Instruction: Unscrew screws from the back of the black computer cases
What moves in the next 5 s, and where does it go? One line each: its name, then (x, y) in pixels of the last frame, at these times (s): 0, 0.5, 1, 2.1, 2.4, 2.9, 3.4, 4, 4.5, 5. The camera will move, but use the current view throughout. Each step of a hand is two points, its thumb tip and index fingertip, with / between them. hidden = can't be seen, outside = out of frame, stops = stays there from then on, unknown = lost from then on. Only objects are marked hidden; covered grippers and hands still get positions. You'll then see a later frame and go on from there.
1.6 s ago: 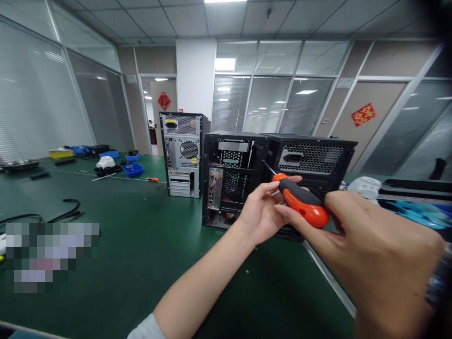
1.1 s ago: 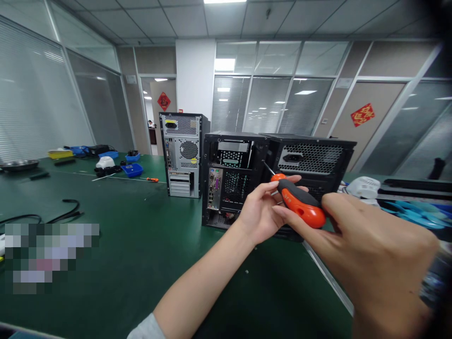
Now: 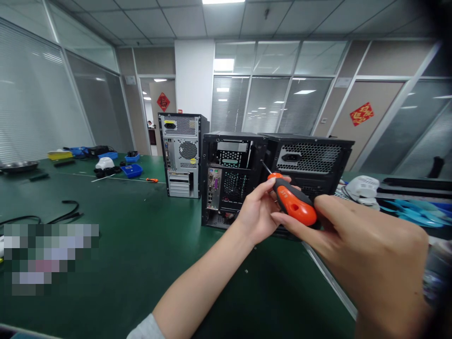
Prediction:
orange and black screwdriver: (290, 195) (290, 198) (290, 200) (287, 198) (284, 199) (281, 200) (288, 199) (291, 197) (289, 197) (287, 196)
left hand: (274, 180)/(288, 180) (274, 178)/(287, 182) (274, 177)/(287, 186) (277, 173)/(282, 189) (275, 174)/(280, 188) (270, 174)/(282, 186) stops
right hand: (290, 209)/(328, 233) (286, 223)/(325, 228) (296, 220)/(302, 198) (318, 219)/(289, 197) (309, 218)/(284, 198) (294, 214)/(285, 198) (295, 214)/(298, 200) (291, 215)/(306, 199) (285, 213)/(307, 202) (286, 210)/(308, 210)

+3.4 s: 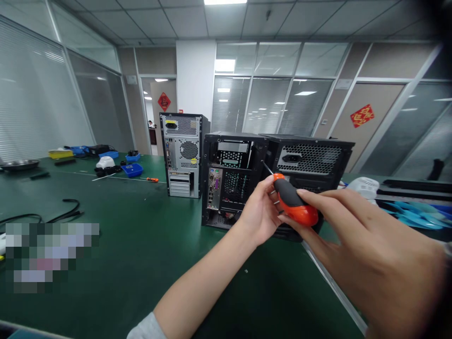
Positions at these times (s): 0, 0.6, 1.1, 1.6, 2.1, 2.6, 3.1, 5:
orange and black screwdriver: (291, 197) (294, 196) (292, 195) (290, 195) (293, 194) (293, 196) (295, 197) (300, 198)
left hand: (274, 176)/(283, 183) (272, 180)/(284, 184) (272, 179)/(282, 185) (270, 179)/(282, 183) (272, 180)/(293, 180) (273, 182)/(295, 179) (274, 186)/(296, 180) (288, 189)/(298, 182)
right hand: (299, 211)/(301, 198) (294, 213)/(309, 197) (288, 210)/(310, 200) (290, 208)/(311, 208) (291, 206)/(320, 221) (285, 209)/(323, 230) (285, 208)/(327, 235) (303, 207)/(317, 200)

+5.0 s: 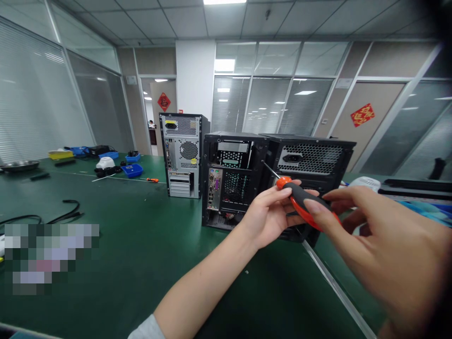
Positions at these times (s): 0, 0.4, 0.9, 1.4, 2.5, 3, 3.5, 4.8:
orange and black screwdriver: (304, 201) (303, 201) (303, 201) (301, 201) (293, 202) (298, 201) stops
left hand: (291, 190)/(302, 183) (291, 190)/(300, 183) (290, 187)/(300, 184) (288, 186)/(299, 184) (278, 185)/(293, 182) stops
right hand: (308, 211)/(322, 202) (314, 220)/(296, 201) (335, 224)/(297, 207) (316, 217)/(298, 202) (293, 215)/(295, 200) (298, 214)/(302, 202) (293, 212)/(307, 205) (289, 208)/(303, 198)

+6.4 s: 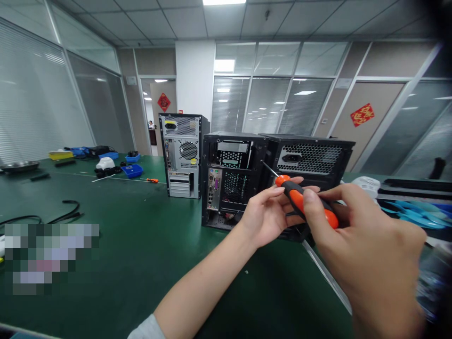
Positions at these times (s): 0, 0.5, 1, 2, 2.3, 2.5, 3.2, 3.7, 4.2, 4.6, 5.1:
left hand: (283, 190)/(305, 178) (286, 192)/(301, 179) (293, 194)/(302, 181) (295, 188)/(303, 175) (300, 189)/(307, 177) (298, 187)/(307, 176) (294, 183)/(302, 179) (289, 181)/(300, 182) (289, 175)/(296, 184) (286, 174)/(294, 184) (283, 177)/(294, 185)
right hand: (306, 196)/(316, 204) (306, 194)/(321, 213) (317, 193)/(330, 220) (327, 226)/(297, 195) unknown

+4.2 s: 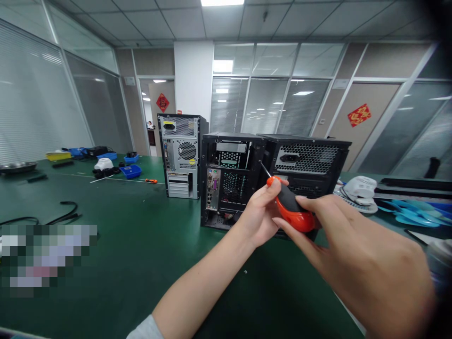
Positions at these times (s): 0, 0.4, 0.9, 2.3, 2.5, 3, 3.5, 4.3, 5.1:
left hand: (280, 177)/(287, 185) (278, 176)/(285, 185) (275, 179)/(286, 186) (276, 197)/(292, 180) (278, 196)/(292, 181) (280, 195)/(291, 184) (279, 188)/(287, 185) (279, 186)/(280, 190) (280, 185)/(281, 192)
right hand: (283, 221)/(303, 217) (283, 217)/(304, 218) (282, 215)/(307, 224) (289, 204)/(317, 226) (288, 204)/(317, 227) (287, 204)/(320, 229) (287, 206)/(319, 230) (278, 213)/(303, 203) unknown

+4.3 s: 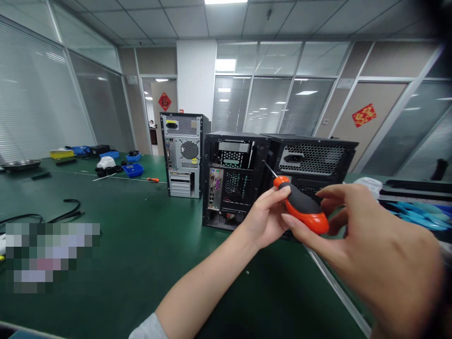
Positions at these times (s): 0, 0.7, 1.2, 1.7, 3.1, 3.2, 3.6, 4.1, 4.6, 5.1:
orange and black screwdriver: (299, 202) (298, 203) (296, 203) (291, 204) (290, 202) (290, 202) (289, 200) (290, 201) (293, 202) (294, 200)
left hand: (290, 187)/(292, 192) (293, 186)/(293, 194) (290, 183)/(290, 192) (291, 184)/(292, 191) (275, 191)/(296, 185) (273, 192)/(298, 184) (272, 195)/(300, 181) (274, 193)/(298, 181) (277, 193)/(298, 184) (278, 196)/(301, 182)

